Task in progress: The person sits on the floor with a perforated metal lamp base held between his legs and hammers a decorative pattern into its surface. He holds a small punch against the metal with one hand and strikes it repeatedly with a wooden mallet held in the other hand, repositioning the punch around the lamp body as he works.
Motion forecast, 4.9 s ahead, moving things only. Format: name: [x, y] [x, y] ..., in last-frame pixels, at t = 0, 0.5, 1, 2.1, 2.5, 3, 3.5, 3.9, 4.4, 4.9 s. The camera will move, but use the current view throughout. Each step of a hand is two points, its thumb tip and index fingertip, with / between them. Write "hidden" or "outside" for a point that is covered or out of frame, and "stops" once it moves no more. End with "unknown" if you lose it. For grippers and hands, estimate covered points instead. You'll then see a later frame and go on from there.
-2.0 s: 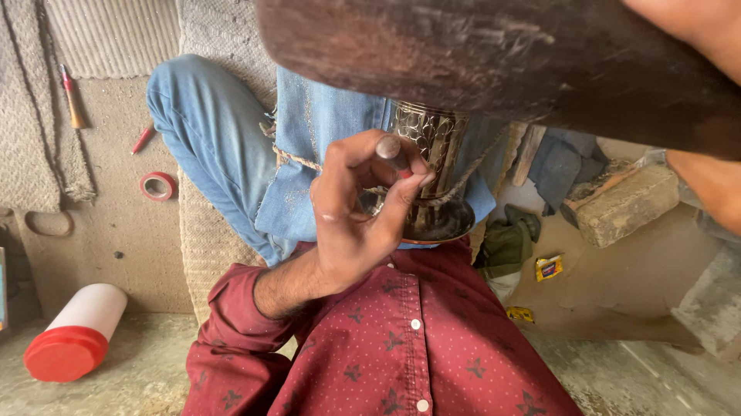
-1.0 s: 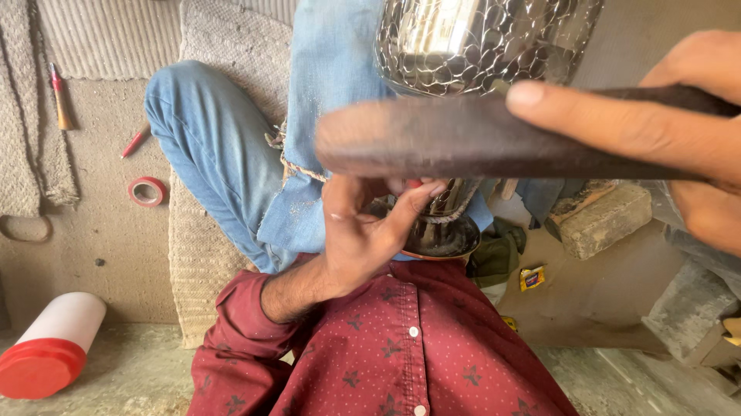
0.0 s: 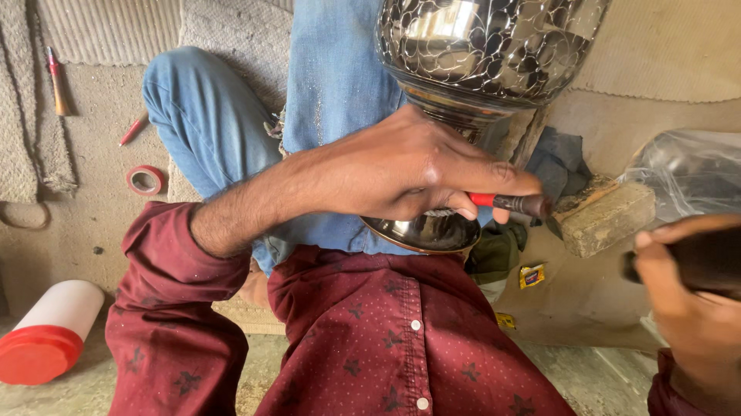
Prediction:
dark wooden mallet: [700, 260] [637, 189] [638, 141] [581, 101] [573, 125] [563, 173] [579, 153] [580, 159] [567, 143] [558, 165]
small metal punch with red band: [498, 202] [465, 175] [449, 178] [419, 158] [427, 170] [424, 189] [435, 181] [467, 177] [462, 181] [505, 185]
left hand: [477, 214]/[535, 183] [461, 205]/[487, 150] [444, 199]/[470, 152] [422, 184]/[420, 138] [432, 193]/[438, 145] [430, 209]/[453, 174] [445, 190]/[439, 161] [466, 189]/[472, 155] [460, 191]/[469, 161] [476, 187]/[536, 160]
right hand: [641, 251]/[669, 248] [640, 232]/[702, 203] [646, 206]/[673, 192] [656, 174]/[621, 104] [654, 180]/[625, 107] [643, 215]/[663, 128] [590, 203]/[654, 143] [597, 197]/[652, 161] [597, 197]/[613, 153] [568, 209]/[606, 165]

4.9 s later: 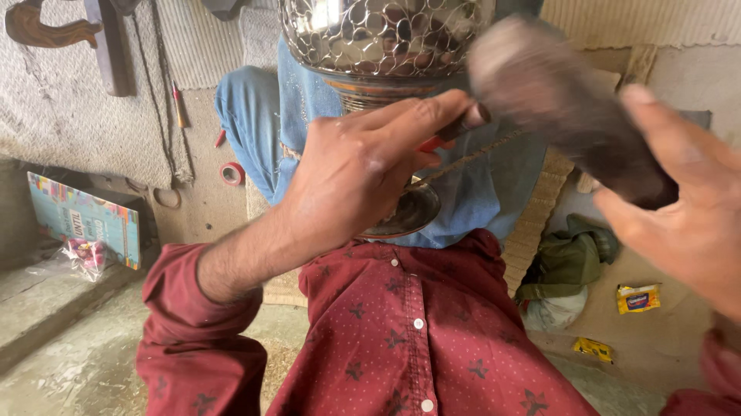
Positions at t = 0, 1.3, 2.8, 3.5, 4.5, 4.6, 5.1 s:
dark wooden mallet: [579, 116] [574, 153] [505, 123] [562, 116] [585, 201] [677, 202] [647, 253]
small metal punch with red band: [443, 136] [384, 132] [370, 162] [420, 156] [504, 204] [516, 219] [510, 241]
left hand: [419, 144]/[467, 98] [396, 152]/[386, 96] [382, 167]/[347, 149] [418, 172]/[424, 137] [482, 224]/[539, 186] [492, 234]/[551, 201] [482, 253]/[549, 236]
right hand: [605, 178]/[646, 106] [588, 184]/[635, 150] [628, 148]/[555, 99] [601, 181]/[621, 81] [585, 237]/[630, 211] [584, 245]/[646, 223] [579, 268]/[671, 262]

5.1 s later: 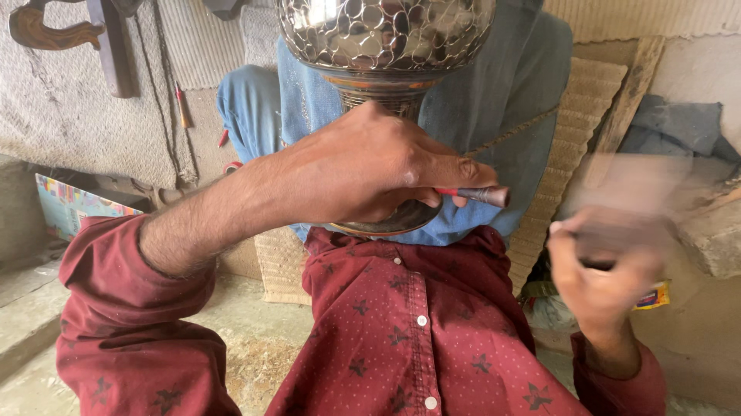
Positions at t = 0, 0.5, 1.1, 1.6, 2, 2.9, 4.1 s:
dark wooden mallet: [619, 214] [542, 221] [525, 129] [481, 113] [463, 144] [524, 112] [615, 121]
small metal punch with red band: [463, 193] [449, 202] [395, 161] [354, 160] [372, 160] [409, 161] [421, 163]
left hand: [437, 208]/[500, 184] [423, 204]/[483, 190] [385, 171]/[399, 134] [369, 171]/[346, 147] [360, 175]/[325, 148] [414, 173]/[404, 156] [433, 169]/[420, 156]
right hand: [554, 236]/[641, 219] [520, 235]/[584, 219] [590, 186]/[592, 137] [593, 136]/[498, 105] [604, 165]/[509, 117] [607, 157]/[572, 102] [631, 171]/[594, 149]

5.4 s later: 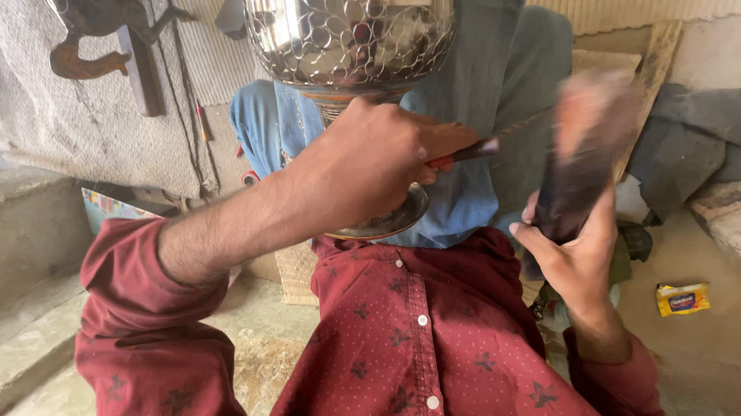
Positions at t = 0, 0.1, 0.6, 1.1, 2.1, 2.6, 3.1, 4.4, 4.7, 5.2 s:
dark wooden mallet: [581, 162] [534, 181] [549, 190] [618, 120] [448, 135] [478, 107] [496, 130] [563, 156] [567, 87] [465, 145]
small metal punch with red band: [455, 157] [458, 165] [463, 189] [365, 153] [348, 159] [340, 161] [375, 159] [304, 140] [292, 155] [340, 172]
left hand: [431, 174]/[479, 141] [436, 182]/[482, 153] [431, 183]/[471, 173] [361, 169]/[368, 129] [345, 175]/[315, 154] [357, 172]/[321, 147] [375, 167]/[376, 136] [333, 165]/[311, 112] [320, 173]/[282, 135] [332, 184]/[346, 143]
right hand: [520, 219]/[559, 174] [514, 224]/[558, 177] [511, 227]/[569, 186] [567, 178]/[620, 103] [581, 145]/[489, 83] [594, 130]/[513, 69] [568, 164]/[554, 74] [525, 198]/[591, 147] [567, 162]/[605, 116] [531, 193]/[528, 116]

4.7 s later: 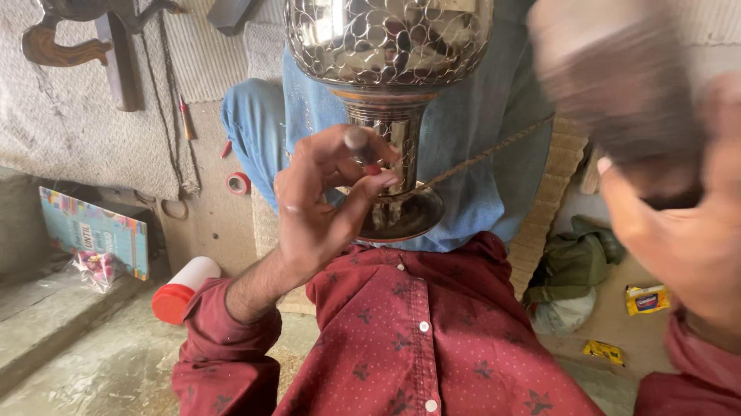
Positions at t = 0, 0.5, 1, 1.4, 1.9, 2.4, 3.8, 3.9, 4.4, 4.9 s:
dark wooden mallet: [631, 104] [532, 153] [592, 166] [541, 163] [490, 148] [459, 198] [612, 343] [627, 325] [659, 182] [737, 169]
small metal punch with red band: [365, 156] [415, 175] [395, 169] [390, 177] [257, 130] [271, 153] [322, 129] [360, 142] [400, 130] [415, 121]
left hand: [387, 175]/[363, 135] [400, 186]/[432, 146] [393, 190]/[411, 130] [373, 194]/[401, 153] [303, 143]/[254, 100] [300, 159]/[258, 132] [338, 153]/[317, 99] [362, 159]/[359, 115] [396, 150]/[409, 98] [380, 133]/[429, 81]
right hand: [621, 173]/[675, 132] [594, 200]/[613, 129] [597, 209]/[671, 154] [585, 202]/[633, 124] [476, 210]/[508, 137] [395, 255]/[438, 222] [434, 281]/[524, 215] [450, 270]/[535, 208] [526, 237]/[576, 209] [558, 231]/[628, 209]

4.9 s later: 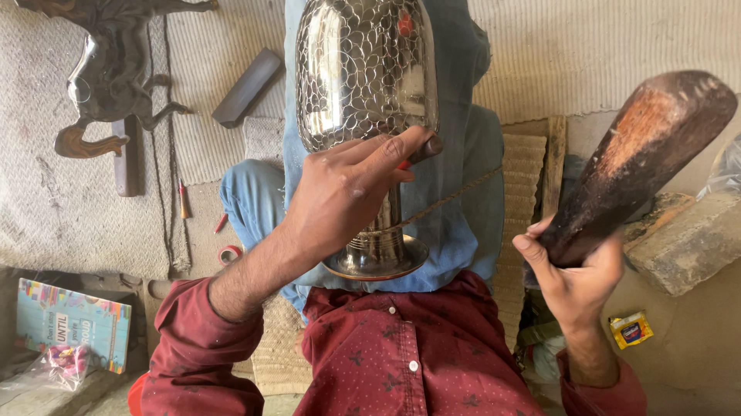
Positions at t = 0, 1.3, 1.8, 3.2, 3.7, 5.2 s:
dark wooden mallet: [625, 173] [476, 122] [513, 137] [535, 217] [629, 213] [429, 100]
small metal punch with red band: [415, 156] [363, 152] [395, 151] [423, 196] [391, 158] [314, 164]
left hand: [389, 170]/[423, 127] [375, 164]/[352, 123] [393, 169]/[391, 123] [394, 184]/[432, 177] [360, 176]/[387, 140] [340, 175]/[297, 153]
right hand: [527, 237]/[570, 213] [568, 162]/[505, 93] [558, 187]/[547, 111] [517, 244]/[565, 215] [567, 214]/[632, 187] [508, 129]/[481, 77]

